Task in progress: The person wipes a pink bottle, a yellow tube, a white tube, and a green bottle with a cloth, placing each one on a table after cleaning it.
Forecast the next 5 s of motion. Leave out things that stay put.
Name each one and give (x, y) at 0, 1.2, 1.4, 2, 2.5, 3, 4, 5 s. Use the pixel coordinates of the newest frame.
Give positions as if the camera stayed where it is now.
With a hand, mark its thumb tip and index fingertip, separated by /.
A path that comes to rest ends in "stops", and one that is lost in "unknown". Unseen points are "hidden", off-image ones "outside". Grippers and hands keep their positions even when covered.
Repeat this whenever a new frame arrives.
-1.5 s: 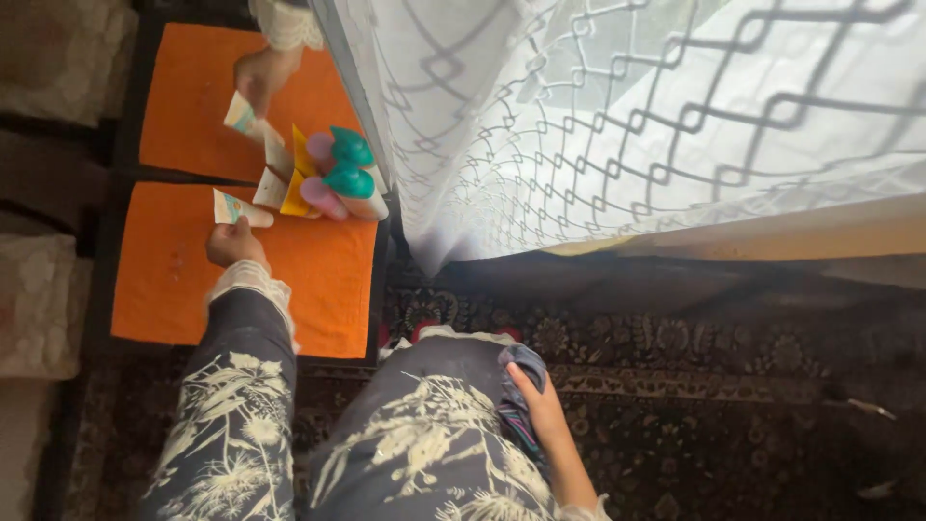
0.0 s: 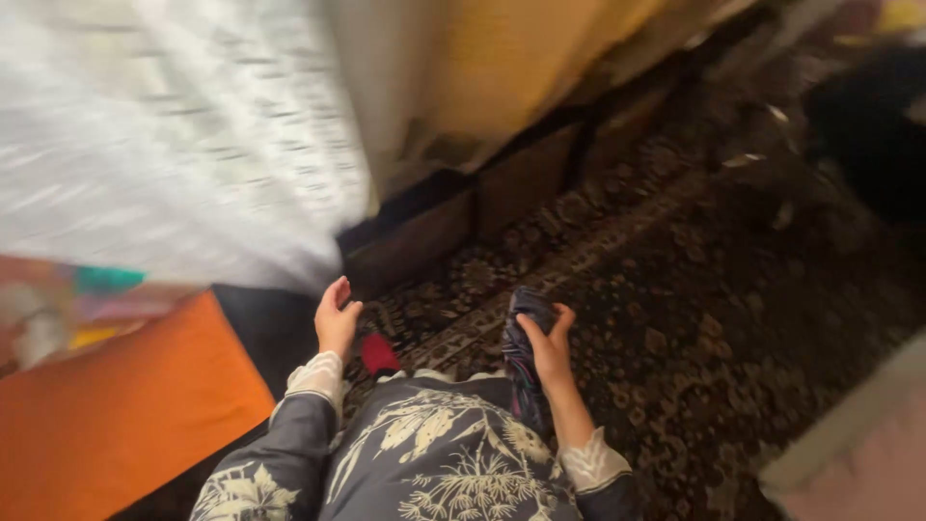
dark blue-purple cloth: (524, 347) (922, 329) outside outside outside outside outside outside
left hand: (355, 305)/(339, 281) (912, 307)/outside outside outside outside outside outside outside
right hand: (525, 319)/(549, 306) outside outside outside outside outside outside outside

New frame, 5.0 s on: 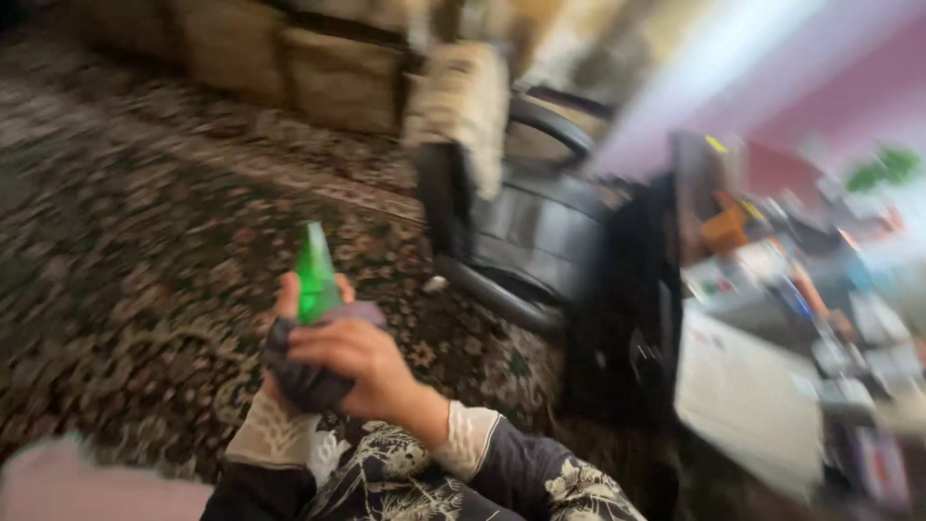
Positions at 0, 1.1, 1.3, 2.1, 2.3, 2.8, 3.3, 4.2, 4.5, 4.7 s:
dark blue-purple cloth: (313, 369) (194, 185) (189, 158) outside outside outside outside outside outside outside
green bottle: (317, 282) (65, 132) (28, 82) outside outside outside outside outside outside outside
left hand: (289, 280)/(337, 285) (97, 163)/(98, 154) (123, 119)/(79, 97) outside outside outside outside outside outside outside
right hand: (322, 364)/(306, 342) (184, 214)/(175, 161) (171, 154)/(159, 142) (4, 44)/outside outside outside outside outside outside outside

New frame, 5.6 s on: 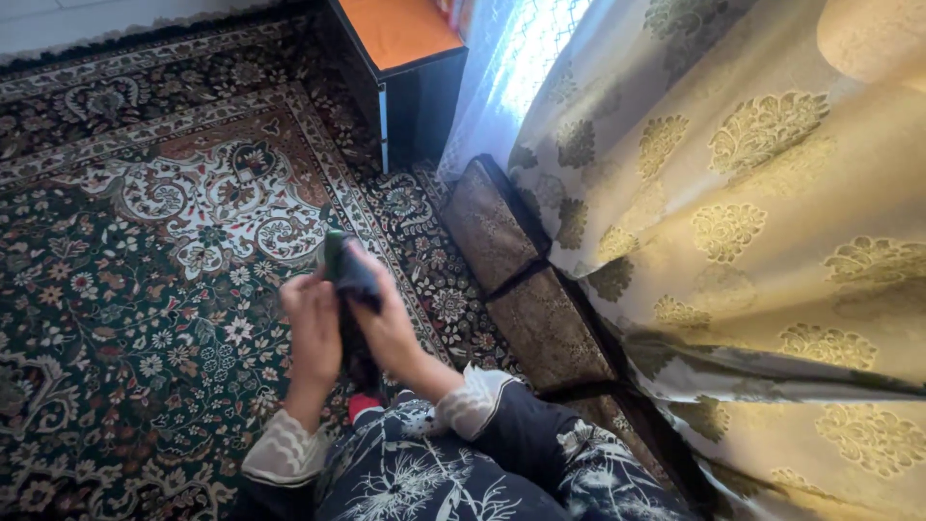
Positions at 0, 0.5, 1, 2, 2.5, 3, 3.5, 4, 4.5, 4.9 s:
dark blue-purple cloth: (357, 287) (386, 285) (434, 305) (423, 302) (412, 290) (421, 257) (416, 286) (412, 318) (379, 318) (354, 339)
green bottle: (336, 268) (371, 353) (397, 360) (399, 349) (369, 291) (406, 325) (342, 259) (342, 282) (371, 256) (298, 266)
left hand: (324, 289)/(326, 269) (365, 306)/(345, 289) (384, 340)/(417, 363) (415, 360)/(398, 347) (375, 310)/(374, 303) (388, 318)/(394, 319) (323, 286)/(343, 265) (352, 273)/(349, 259) (349, 279)/(396, 254) (257, 248)/(289, 211)
right hand: (345, 299)/(353, 242) (375, 285)/(383, 263) (425, 275)/(414, 263) (414, 251)/(414, 266) (421, 242)/(388, 252) (418, 242)/(430, 212) (425, 277)/(423, 254) (408, 326)/(417, 297) (386, 343)/(363, 272) (368, 362)/(353, 312)

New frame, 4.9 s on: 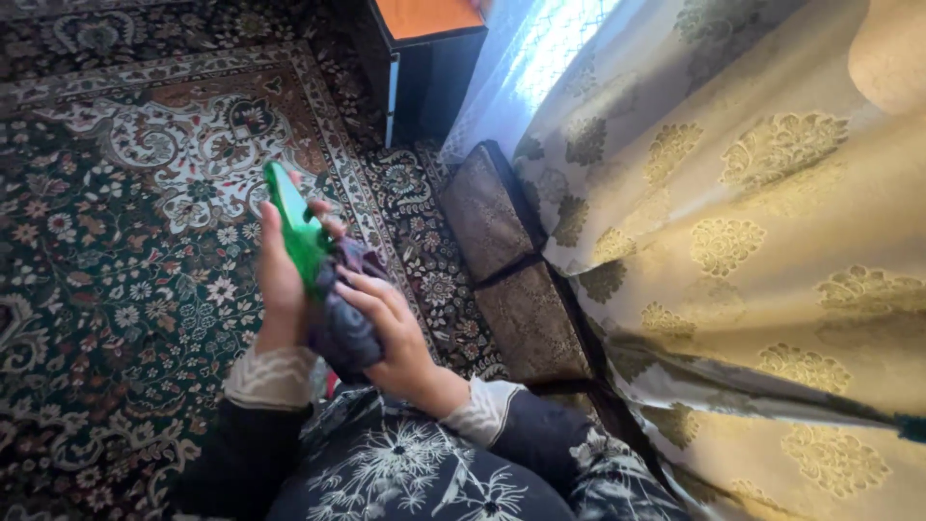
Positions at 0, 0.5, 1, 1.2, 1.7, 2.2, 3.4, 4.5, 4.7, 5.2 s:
dark blue-purple cloth: (347, 313) (373, 317) (434, 275) (442, 273) (455, 269) (469, 264) (335, 259) (307, 259) (316, 281) (309, 288)
green bottle: (299, 232) (290, 243) (348, 247) (362, 255) (375, 248) (400, 282) (312, 235) (248, 221) (250, 216) (219, 207)
left hand: (260, 207)/(296, 174) (236, 234)/(254, 180) (329, 249)/(322, 218) (353, 265)/(348, 255) (358, 256)/(356, 243) (427, 308)/(415, 288) (254, 260)/(320, 236) (230, 251)/(270, 226) (254, 245)/(267, 218) (230, 212)/(255, 198)
right hand: (358, 338)/(351, 285) (371, 330)/(380, 272) (422, 273)/(435, 235) (419, 268)/(440, 226) (427, 265)/(467, 228) (467, 245)/(473, 223) (321, 296)/(315, 247) (287, 294)/(313, 229) (298, 286)/(316, 242) (309, 257)/(305, 242)

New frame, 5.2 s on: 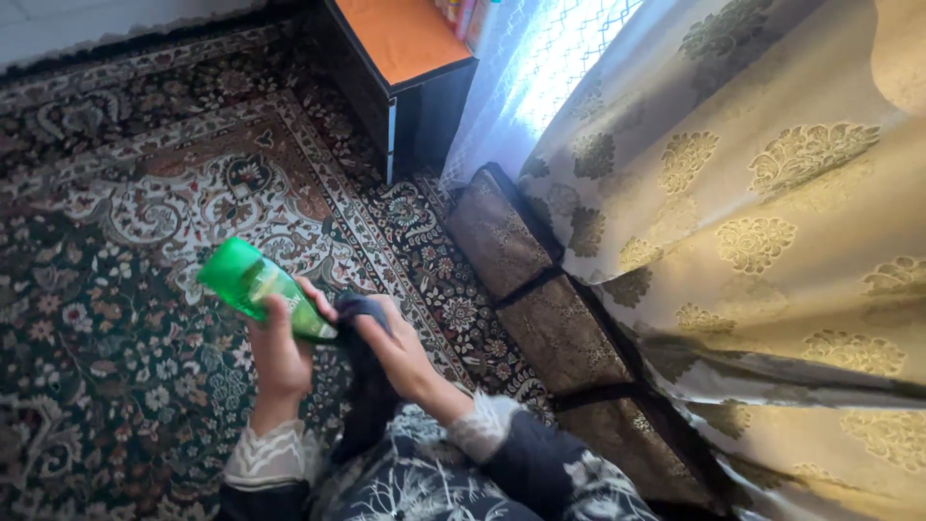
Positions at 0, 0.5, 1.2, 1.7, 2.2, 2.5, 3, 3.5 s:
dark blue-purple cloth: (365, 352) (403, 209) (413, 65) (421, 24) (451, 32) (438, 42) (437, 29) (407, 84)
green bottle: (266, 292) (392, 202) (424, 55) (432, 21) (444, 26) (440, 31) (388, 59) (386, 37)
left hand: (279, 297)/(296, 274) (359, 213)/(392, 213) (380, 38)/(417, 42) (400, 3)/(429, 13) (428, 22)/(436, 21) (420, 27)/(435, 25) (392, 30)/(411, 45) (375, 34)/(392, 32)
right hand: (360, 322)/(350, 306) (395, 229)/(396, 189) (409, 86)/(418, 42) (421, 37)/(429, 4) (448, 42)/(465, 19) (434, 53)/(452, 29) (419, 30)/(435, 9) (422, 44)/(416, 54)

